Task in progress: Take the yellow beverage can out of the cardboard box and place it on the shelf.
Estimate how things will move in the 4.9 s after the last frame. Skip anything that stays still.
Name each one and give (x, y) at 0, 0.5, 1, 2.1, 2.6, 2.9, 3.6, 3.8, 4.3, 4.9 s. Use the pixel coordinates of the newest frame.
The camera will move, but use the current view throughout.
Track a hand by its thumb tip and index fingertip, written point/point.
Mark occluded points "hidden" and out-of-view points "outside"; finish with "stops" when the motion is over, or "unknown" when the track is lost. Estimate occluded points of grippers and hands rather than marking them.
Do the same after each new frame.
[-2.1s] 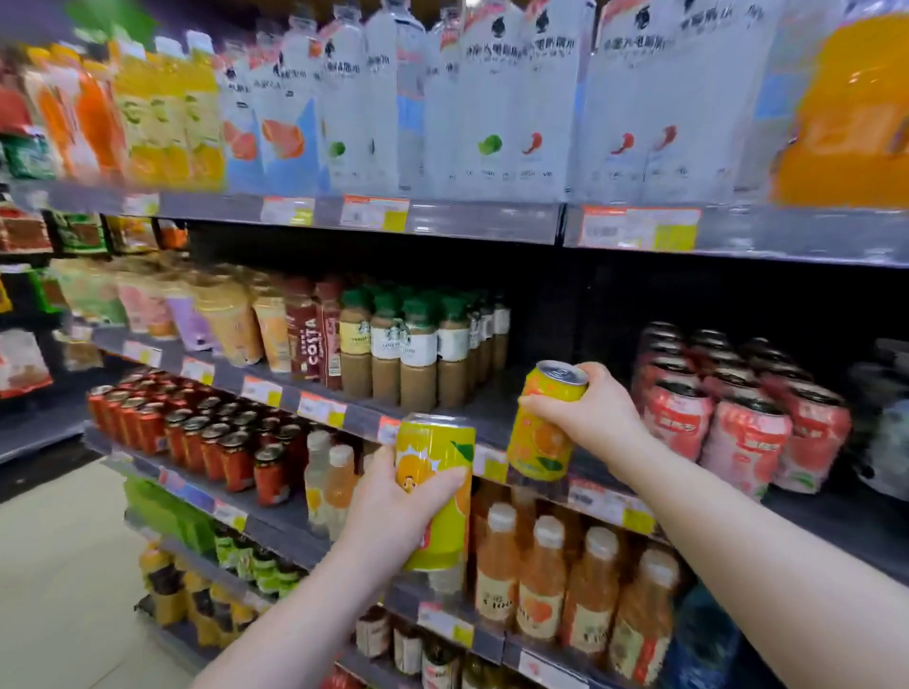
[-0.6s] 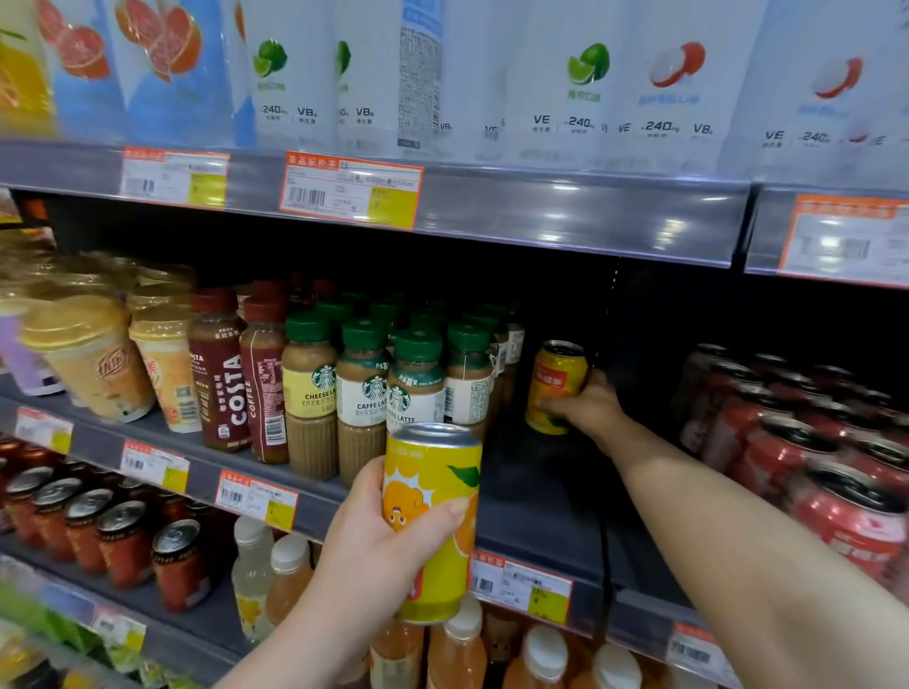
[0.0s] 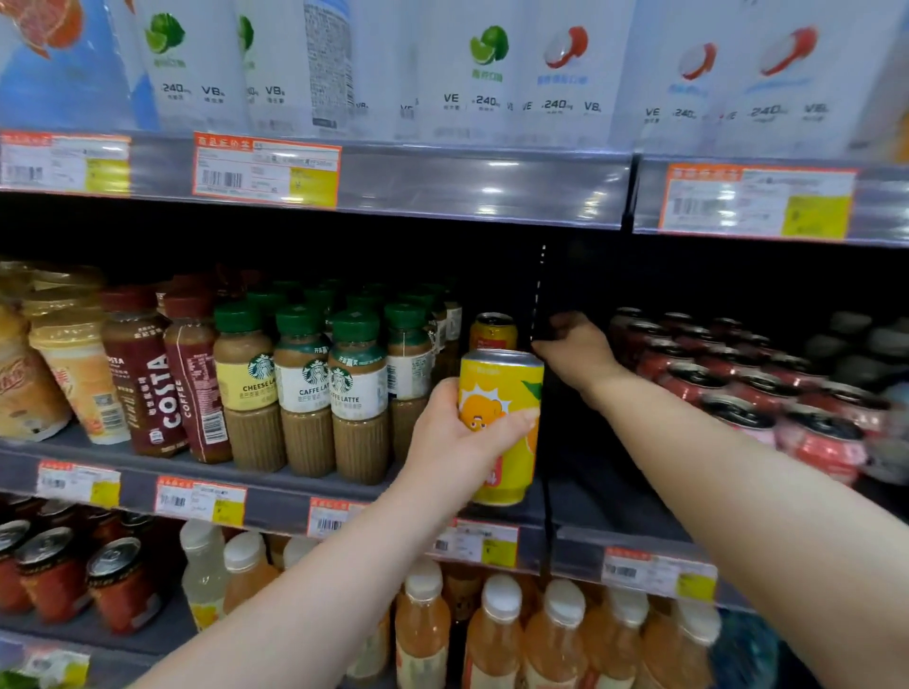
yellow beverage can: (497, 426) (512, 401) (518, 399) (541, 365) (540, 361) (538, 360) (559, 378) (559, 378) hidden hidden
left hand: (541, 416)/(498, 391) (555, 409)/(501, 371) (517, 439)/(476, 384) (508, 498)/(490, 477) (509, 495)/(492, 475) (509, 493)/(491, 473) (688, 677)/(628, 580) outside unknown
right hand: (531, 342)/(551, 320) (553, 426)/(554, 381) (499, 431)/(536, 397) (526, 377)/(565, 324) (529, 373)/(562, 330) (530, 363)/(555, 316) outside/(799, 574) outside unknown

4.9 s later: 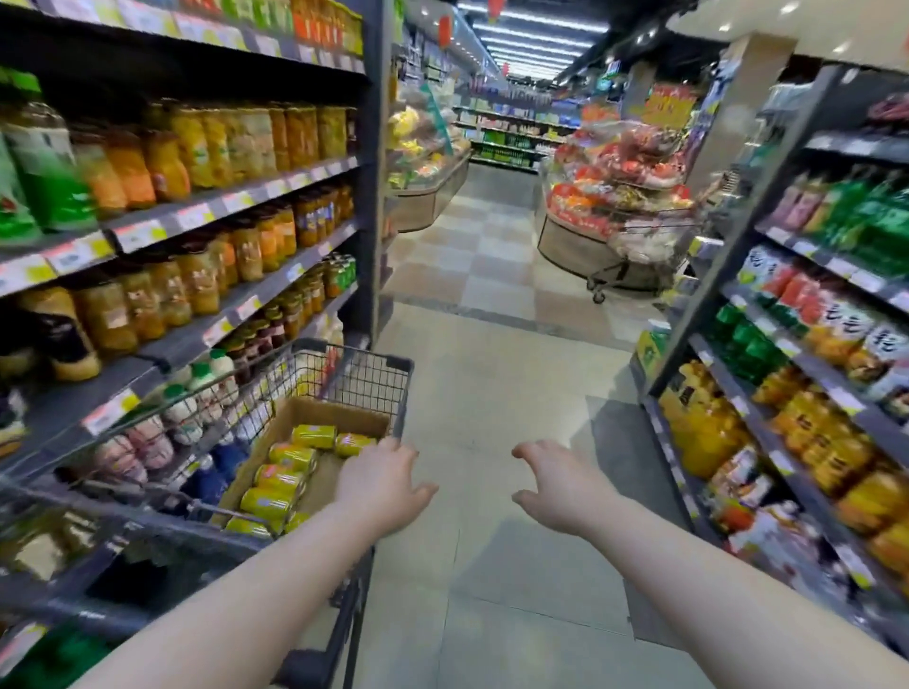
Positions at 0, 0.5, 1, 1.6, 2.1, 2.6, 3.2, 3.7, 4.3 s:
yellow beverage can: (355, 445) (355, 445) (355, 445) (355, 445) (357, 449) (354, 441) (315, 377) (278, 348) (347, 667)
yellow beverage can: (297, 523) (297, 523) (297, 523) (297, 523) (382, 515) (356, 529) (291, 481) (187, 560) outside
left hand: (436, 481)/(412, 455) (400, 404)/(379, 399) (356, 413)/(335, 416) (353, 450)/(334, 459) (373, 477)/(344, 485) (349, 470)/(332, 486) (314, 381)/(303, 405) (285, 395)/(271, 416) outside
right hand: (514, 484)/(513, 443) (476, 378)/(467, 359) (404, 367)/(393, 359) (360, 416)/(355, 415) (347, 456)/(347, 437) (341, 448)/(341, 433) (306, 384)/(294, 375) (277, 356)/(218, 341) outside

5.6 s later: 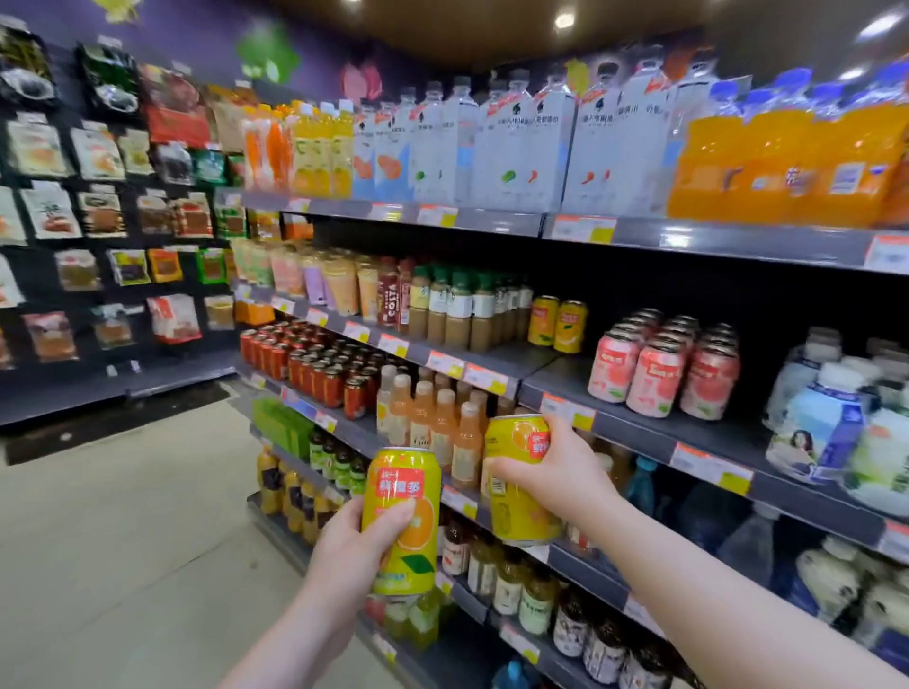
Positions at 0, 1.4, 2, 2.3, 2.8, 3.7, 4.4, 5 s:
yellow beverage can: (521, 479) (582, 339) (595, 336) (602, 334) stops
yellow beverage can: (402, 521) (501, 328) (500, 319) (504, 319) (506, 322) (509, 324) (535, 327) (528, 320)
left hand: (415, 510)/(407, 500) (512, 321)/(507, 325) (503, 313)/(512, 318) (507, 313)/(517, 318) (509, 318)/(517, 319) (520, 319)/(519, 321) (545, 334)/(538, 318) (513, 355)/(517, 350)
right hand: (481, 452)/(529, 408) (562, 335)/(594, 314) (591, 331)/(605, 313) (598, 330)/(613, 305) (601, 332)/(612, 307) (600, 331)/(612, 307) (549, 308)/(555, 299) (524, 317)/(537, 299)

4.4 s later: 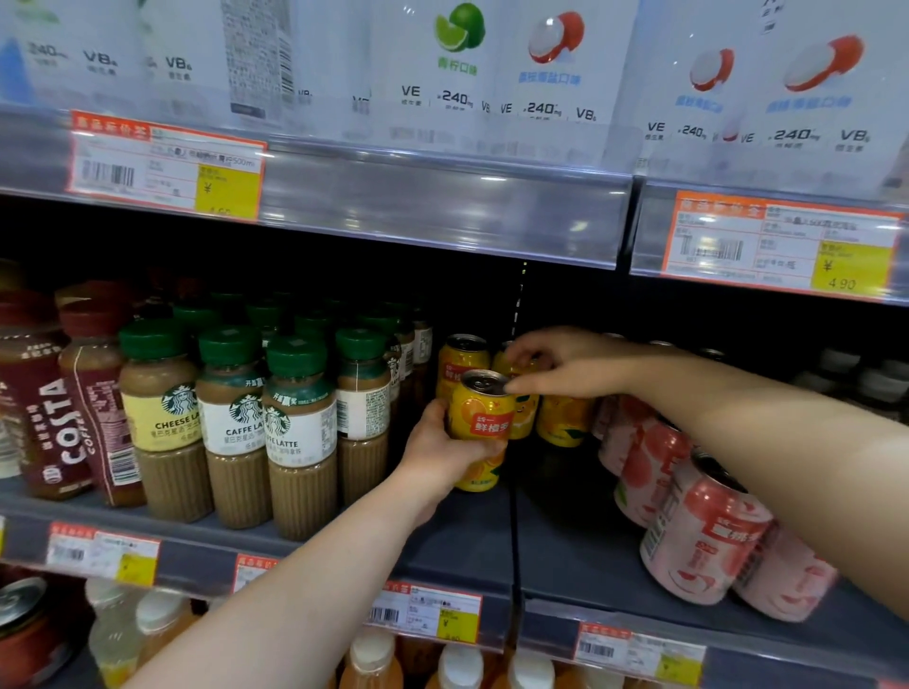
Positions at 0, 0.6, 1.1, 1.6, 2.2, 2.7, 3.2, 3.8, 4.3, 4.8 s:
yellow beverage can: (480, 429) (456, 409) stops
left hand: (504, 441)/(470, 398) (468, 530)/(457, 492) (465, 535)/(458, 506) (511, 595)/(508, 532) unknown
right hand: (504, 386)/(497, 356) (447, 404)/(451, 351) (445, 401)/(461, 339) (558, 558)/(571, 484) unknown

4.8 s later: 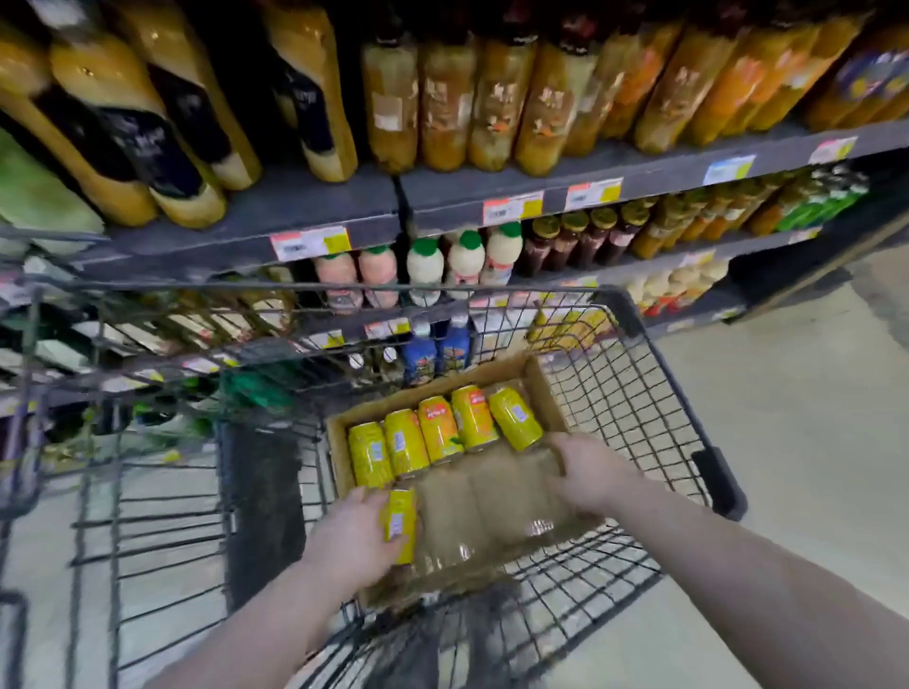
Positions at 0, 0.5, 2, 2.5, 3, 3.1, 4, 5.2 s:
yellow beverage can: (516, 418) (509, 417) (402, 349) hidden hidden hidden hidden hidden
yellow beverage can: (398, 524) (399, 514) (275, 496) hidden hidden hidden hidden hidden
left hand: (407, 532)/(392, 496) (417, 529)/(387, 505) (302, 443)/(244, 458) unknown
right hand: (545, 477)/(545, 442) (509, 439)/(521, 414) (382, 369)/(382, 290) unknown

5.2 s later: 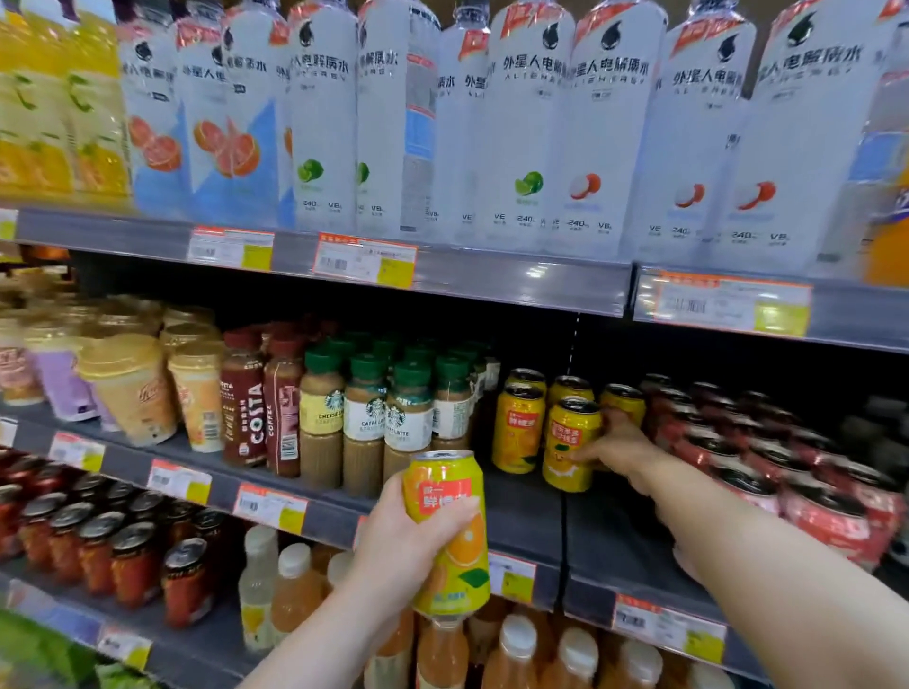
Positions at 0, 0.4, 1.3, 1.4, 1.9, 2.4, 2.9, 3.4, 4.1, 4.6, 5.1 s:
yellow beverage can: (447, 533) (490, 507) (595, 485) (596, 486) (621, 456) (620, 452) (618, 450) (618, 450) hidden hidden hidden
left hand: (482, 502)/(446, 478) (521, 479)/(489, 456) (629, 494)/(584, 429) (624, 499)/(574, 425) (559, 517)/(531, 470) (556, 514)/(528, 476) (548, 502)/(530, 460) outside/(756, 627) unknown
right hand: (564, 462)/(583, 419) (561, 447)/(570, 411) (581, 461)/(591, 427) (583, 478)/(586, 427) (612, 446)/(621, 401) (617, 451)/(621, 408) (616, 466)/(630, 418) outside unknown

